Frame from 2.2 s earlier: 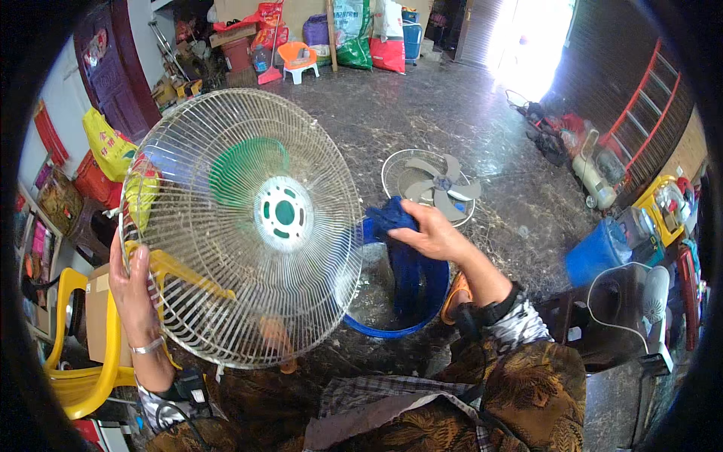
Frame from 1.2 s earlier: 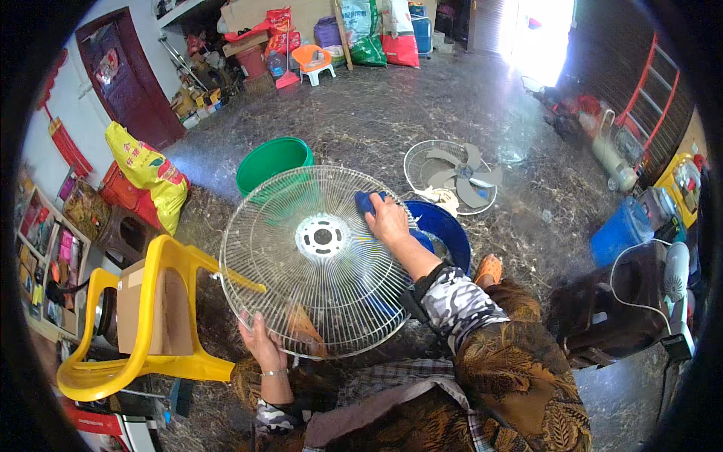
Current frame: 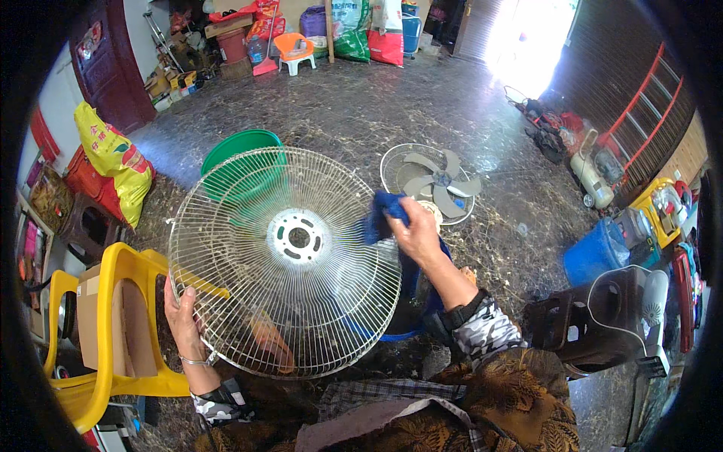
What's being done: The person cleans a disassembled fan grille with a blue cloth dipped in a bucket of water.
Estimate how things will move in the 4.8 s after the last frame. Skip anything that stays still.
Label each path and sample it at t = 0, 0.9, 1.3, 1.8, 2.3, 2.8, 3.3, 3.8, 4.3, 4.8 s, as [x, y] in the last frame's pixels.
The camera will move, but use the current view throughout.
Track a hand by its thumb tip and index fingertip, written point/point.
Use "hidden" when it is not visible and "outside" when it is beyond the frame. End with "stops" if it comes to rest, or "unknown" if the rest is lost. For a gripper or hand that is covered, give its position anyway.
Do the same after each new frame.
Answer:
white wire fan grille: [287, 258] [302, 279] [301, 280] [301, 284] [301, 287] [305, 295] [296, 281] [294, 268] [300, 265] [326, 267]
blue cloth: [385, 215] [353, 215] [360, 214] [365, 230] [404, 233] [390, 236] [302, 258] [360, 181] [295, 292] [382, 245]
left hand: [190, 286]/[172, 273] [209, 297]/[191, 279] [211, 296]/[192, 277] [202, 297]/[188, 282] [197, 295]/[187, 280] [205, 335]/[213, 335] [208, 297]/[181, 298] [216, 301]/[189, 300] [220, 296]/[191, 294] [259, 304]/[253, 310]
right hand: [388, 217]/[397, 209] [353, 227]/[365, 217] [369, 221]/[379, 211] [366, 246]/[375, 235] [411, 238]/[420, 235] [400, 238]/[410, 237] [320, 266]/[322, 247] [359, 191]/[367, 181] [306, 316]/[301, 298] [303, 266]/[299, 252]

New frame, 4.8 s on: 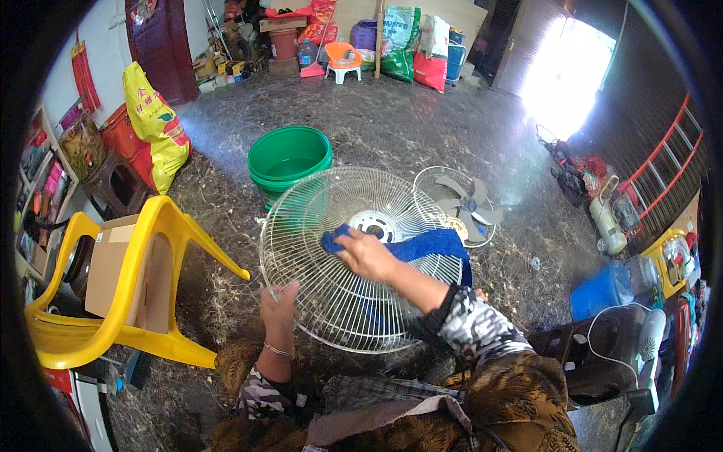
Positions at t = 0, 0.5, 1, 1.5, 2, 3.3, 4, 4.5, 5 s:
white wire fan grille: [361, 258] [356, 247] [331, 239] [328, 247] [337, 250] [371, 256] [368, 261] [342, 200] [368, 238]
blue cloth: [416, 245] [424, 298] [424, 275] [425, 273] [436, 281] [437, 266] [443, 272] [453, 273] [449, 247]
left hand: [293, 281]/[284, 287] [286, 275]/[274, 277] [238, 273]/[237, 278] [214, 269]/[232, 249] [199, 312]/[230, 281] [360, 329]/[362, 313] [273, 276]/[285, 280] [260, 264]/[262, 237] [283, 267]/[272, 231]
right hand: [342, 253]/[340, 240] [429, 311]/[423, 294] [423, 282]/[428, 272] [429, 277]/[432, 267] [444, 284]/[444, 276] [434, 279]/[441, 261] [439, 283]/[447, 269] [458, 272]/[460, 260] [449, 258]/[449, 241]

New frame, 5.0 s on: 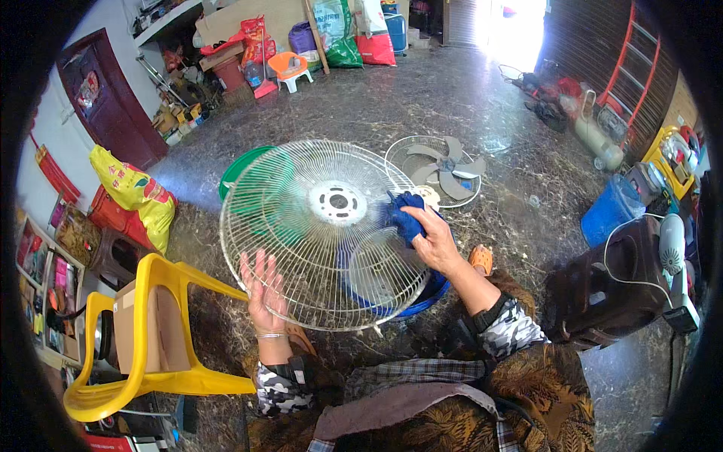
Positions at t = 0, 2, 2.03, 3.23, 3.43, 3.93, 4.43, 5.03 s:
white wire fan grille: [325, 233] [311, 195] [312, 196] [313, 200] [312, 202] [303, 203] [304, 201] [299, 209]
blue cloth: [407, 216] [345, 198] [343, 202] [381, 238] [382, 188] [390, 199] [391, 197] [361, 201]
left hand: [254, 282]/[241, 253] [293, 296]/[277, 265] [292, 296]/[276, 265] [286, 293]/[275, 270] [285, 294]/[273, 271] [286, 299]/[272, 275] [287, 300]/[272, 275] [283, 296]/[270, 274]
right hand: [411, 227]/[404, 210] [350, 212]/[352, 190] [349, 219]/[349, 198] [378, 248]/[376, 239] [382, 204]/[387, 197] [383, 214]/[386, 205] [382, 205]/[387, 200] [364, 215]/[371, 208]

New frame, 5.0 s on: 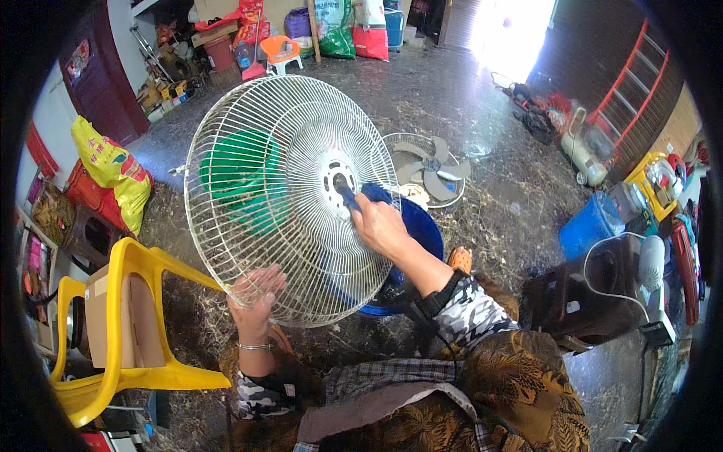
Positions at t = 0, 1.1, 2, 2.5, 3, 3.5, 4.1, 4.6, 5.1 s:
white wire fan grille: [294, 200] [263, 203] [294, 192] [299, 201] [292, 200] [278, 210] [269, 209] [282, 218] [280, 222]
blue cloth: [356, 198] [391, 243] [350, 178] [394, 258] [366, 214] [400, 245] [408, 264] [350, 195] [379, 208]
left hand: [270, 294]/[256, 267] [226, 306]/[207, 290] [281, 289]/[269, 262] [271, 279]/[262, 252] [266, 284]/[255, 256] [229, 285]/[217, 261] [231, 298]/[221, 274] [247, 309]/[234, 283] [245, 312]/[236, 292]
right hand: [358, 212]/[365, 205] [400, 260]/[395, 241] [355, 189]/[357, 174] [400, 286]/[397, 275] [382, 199]/[363, 184] [404, 249]/[400, 245] [419, 263]/[410, 257] [353, 211]/[354, 185] [383, 206]/[384, 193]

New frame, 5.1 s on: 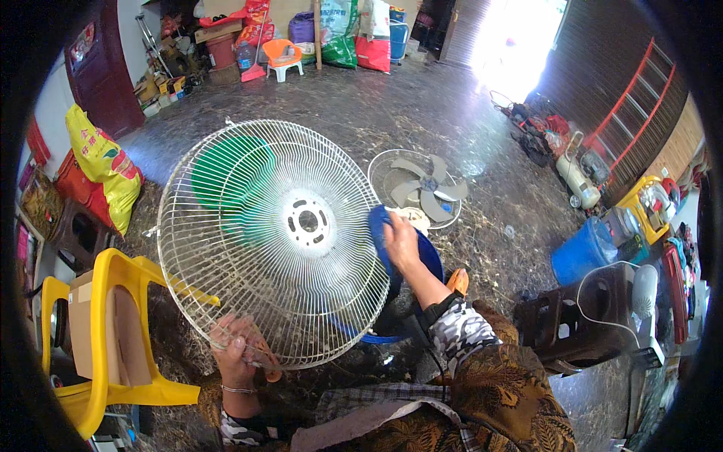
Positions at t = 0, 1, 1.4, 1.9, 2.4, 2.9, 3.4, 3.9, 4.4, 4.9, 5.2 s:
white wire fan grille: [277, 242] [282, 240] [286, 250] [262, 251] [303, 217] [315, 237] [367, 258] [361, 257] [294, 197] [331, 233] [313, 222]
blue cloth: [380, 229] [365, 255] [394, 308] [407, 265] [437, 265] [338, 226] [374, 273] [364, 272] [326, 237] [369, 273] [400, 303]
left hand: [238, 337]/[228, 313] [249, 321]/[240, 300] [206, 312]/[216, 281] [203, 326]/[196, 292] [325, 312]/[321, 285] [335, 317]/[333, 297] [331, 340]/[339, 341] [266, 255]/[281, 256] [195, 263]/[219, 265] [240, 281]/[258, 283] [225, 279]/[245, 282]
right hand: [384, 228]/[386, 214] [374, 276]/[366, 262] [403, 312]/[393, 303] [427, 257]/[424, 242] [452, 259]/[453, 244] [331, 234]/[332, 208] [362, 280]/[358, 262] [362, 285]/[357, 267] [331, 252]/[325, 229] [367, 300]/[364, 280] [393, 328]/[388, 312]

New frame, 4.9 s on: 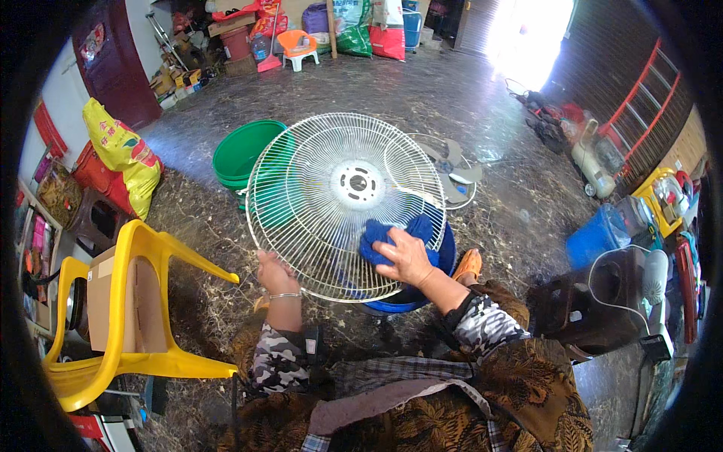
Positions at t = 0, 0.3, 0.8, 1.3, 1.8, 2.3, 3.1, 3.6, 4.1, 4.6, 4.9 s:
white wire fan grille: [347, 206] [330, 195] [307, 168] [338, 171] [332, 161] [334, 164] [344, 202] [368, 207] [378, 210] stops
blue cloth: [382, 242] [412, 273] [333, 176] [362, 252] [349, 178] [369, 256] [415, 172] [389, 232] [403, 259] [407, 261] [421, 268]
left hand: [259, 252]/[276, 254] [244, 249]/[263, 252] [232, 248]/[252, 250] [249, 240]/[270, 247] [250, 242]/[271, 248] [244, 232]/[263, 229] [284, 228]/[299, 232] [315, 239]/[327, 229] [324, 241]/[339, 229] [327, 253]/[357, 243] [334, 247]/[358, 239]
right hand: [381, 268]/[377, 248] [405, 298]/[400, 282] [336, 183]/[339, 155] [359, 283]/[347, 262] [346, 199]/[346, 173] [359, 300]/[345, 289] [414, 168]/[416, 145] [353, 258]/[352, 241] [391, 305]/[382, 290] [360, 283]/[360, 273] [378, 299]/[382, 288]

